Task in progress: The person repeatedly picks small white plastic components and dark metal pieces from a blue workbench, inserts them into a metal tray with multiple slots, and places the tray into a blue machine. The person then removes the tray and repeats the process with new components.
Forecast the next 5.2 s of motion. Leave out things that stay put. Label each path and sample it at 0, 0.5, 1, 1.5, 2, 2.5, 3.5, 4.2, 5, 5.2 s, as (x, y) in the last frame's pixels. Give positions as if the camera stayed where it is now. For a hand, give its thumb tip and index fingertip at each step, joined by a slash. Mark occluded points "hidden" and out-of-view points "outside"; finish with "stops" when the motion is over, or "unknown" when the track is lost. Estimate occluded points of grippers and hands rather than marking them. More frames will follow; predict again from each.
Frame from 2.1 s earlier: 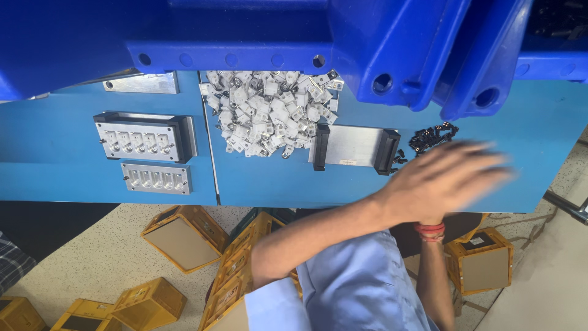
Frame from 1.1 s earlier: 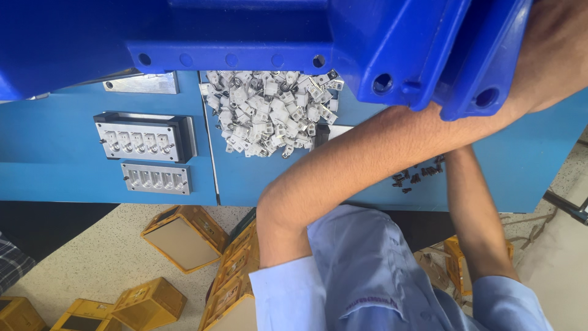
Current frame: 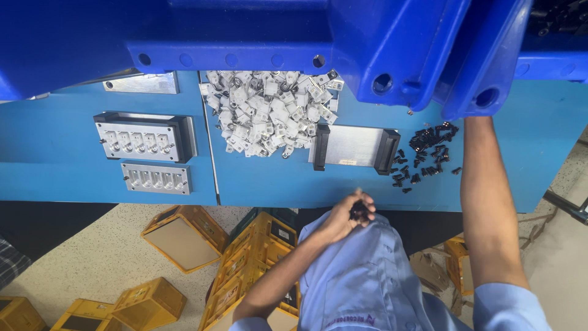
handful of small black pins: (358, 211) (364, 202) (366, 194) (380, 209) (376, 206) (346, 193) (359, 202) (354, 189) (356, 198) (341, 208)
left hand: (358, 191)/(368, 202) (372, 198)/(380, 201) (381, 194)/(386, 189) (395, 215)/(405, 208) (393, 215)/(396, 205) (357, 191)/(362, 187) (369, 206)/(367, 198) (368, 185)/(376, 178) (371, 202)/(368, 192) (346, 202)/(351, 194)
right hand: (463, 52)/(469, 48) (449, 121)/(456, 114) (425, 179)/(425, 176) (405, 219)/(414, 218) (390, 217)/(401, 209) (408, 140)/(417, 130) (368, 208)/(375, 196) (417, 143)/(420, 136) (377, 205)/(382, 189) (400, 156)/(407, 150)

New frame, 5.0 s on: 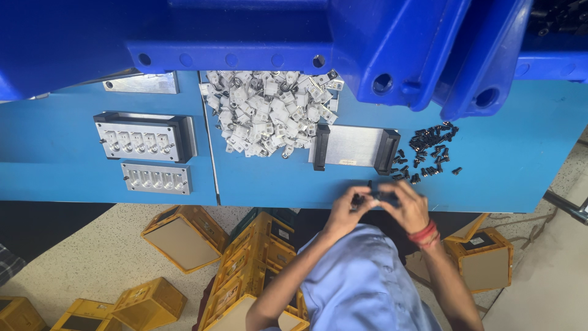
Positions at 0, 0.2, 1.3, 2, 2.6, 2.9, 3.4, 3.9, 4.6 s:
handful of small black pins: (357, 200) (342, 210) (364, 226) (343, 208) (353, 209) (367, 218) (357, 221) (336, 191) (363, 200)
left hand: (372, 204)/(369, 194) (347, 204)/(352, 196) (375, 241)/(372, 233) (353, 206)/(358, 197) (368, 211)/(371, 206) (382, 224)/(386, 221) (372, 231)/(368, 226) (345, 186)/(347, 176) (378, 203)/(378, 199)
right hand: (378, 207)/(383, 190) (401, 158)/(408, 151) (377, 242)/(372, 230) (414, 115)/(420, 111) (397, 208)/(388, 199) (390, 225)/(395, 221) (377, 232)/(374, 221) (411, 144)/(418, 142) (384, 207)/(387, 197)

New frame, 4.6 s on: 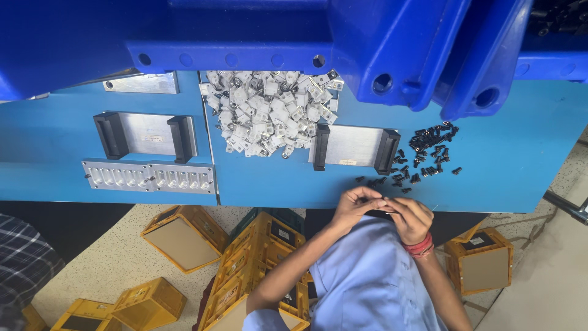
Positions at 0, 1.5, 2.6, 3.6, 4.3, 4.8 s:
handful of small black pins: (364, 200) (334, 187) hidden hidden hidden hidden
left hand: (379, 203)/(379, 199) (347, 186)/(352, 179) (354, 210)/(354, 203) (349, 232)/(349, 209) (190, 188)/(193, 163) (196, 185)/(194, 164)
right hand: (385, 208)/(388, 198) (409, 118)/(417, 106) (369, 219)/(366, 210) (352, 237)/(351, 227) (386, 204)/(384, 196) (394, 202)/(392, 195)

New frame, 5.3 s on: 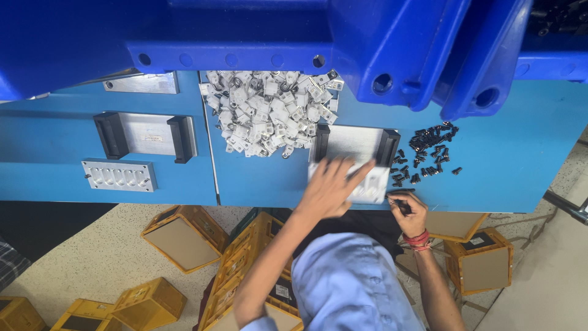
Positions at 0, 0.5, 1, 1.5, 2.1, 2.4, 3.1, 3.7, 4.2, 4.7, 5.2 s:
metal tray with five slots: (348, 182) (358, 153) stops
small white plastic component: hidden hidden hidden hidden hidden hidden (320, 195) (334, 211) (332, 208) (334, 151) (334, 151)
thin metal pick tool: hidden hidden hidden hidden hidden hidden hidden hidden (343, 216) (371, 212) hidden
left hand: (345, 201)/(369, 161) (356, 151)/(382, 126) (291, 133)/(274, 116) (294, 168)/(271, 149) (285, 163)/(267, 146) (276, 166)/(265, 149) (321, 199)/(318, 192) (337, 214)/(340, 204) (334, 214)/(341, 202) (341, 160)/(334, 142) (317, 151)/(319, 139)
right hand: (391, 201)/(391, 196) (391, 199)/(391, 195) (392, 200)/(392, 196) (390, 199)/(391, 194) (343, 200)/(342, 194) (342, 199)/(343, 194) (344, 215)/(346, 208) (346, 217)/(348, 209) (348, 244)/(345, 233) (376, 228)/(379, 225) (355, 177)/(366, 170)

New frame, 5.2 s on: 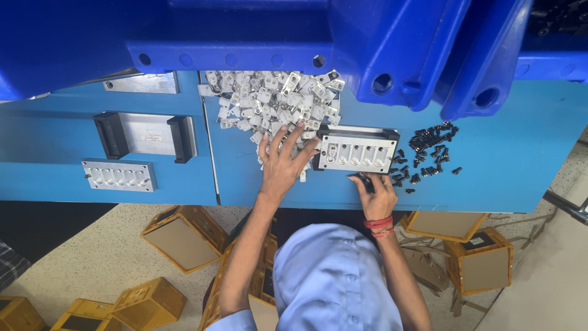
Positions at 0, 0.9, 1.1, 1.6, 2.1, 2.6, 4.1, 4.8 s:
small white plastic component: hidden (325, 213) (324, 211) (329, 209) (345, 152) stops
small white plastic component: hidden hidden hidden hidden hidden (319, 210) (336, 214) (356, 153)
left hand: (315, 152)/(317, 140) (327, 218)/(330, 202) (325, 214)/(331, 200) (328, 225)/(334, 198) (299, 177)/(314, 163) (325, 216)/(327, 201) (333, 242)/(332, 200) (279, 193)/(268, 189)
right hand: (353, 178)/(365, 171) (345, 217)/(340, 210) (351, 245)/(346, 241) (342, 232)/(343, 219) (341, 163)/(350, 143) (355, 186)/(361, 180) (330, 223)/(337, 205) (367, 186)/(374, 174)

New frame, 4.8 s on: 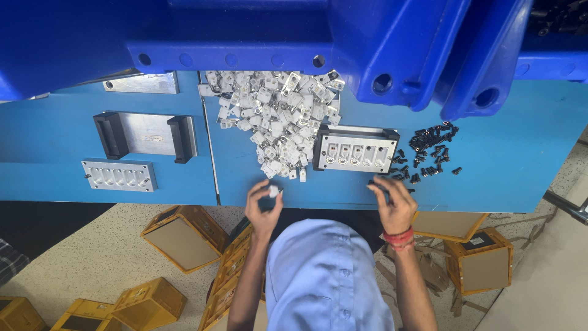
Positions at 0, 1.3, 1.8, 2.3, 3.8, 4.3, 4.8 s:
small white plastic component: (274, 191) hidden (325, 211) (325, 212) (369, 156) stops
left hand: (280, 193)/(268, 190) (330, 221)/(338, 209) (328, 214)/(334, 201) (329, 222)/(335, 203) (339, 214)/(340, 198) (336, 215)/(341, 200) (334, 218)/(342, 204)
right hand: (368, 187)/(375, 175) (335, 222)/(341, 216) (352, 250)/(349, 245) (346, 245)/(341, 237) (359, 213)/(358, 209) (356, 216)/(355, 211) (347, 247)/(344, 240)

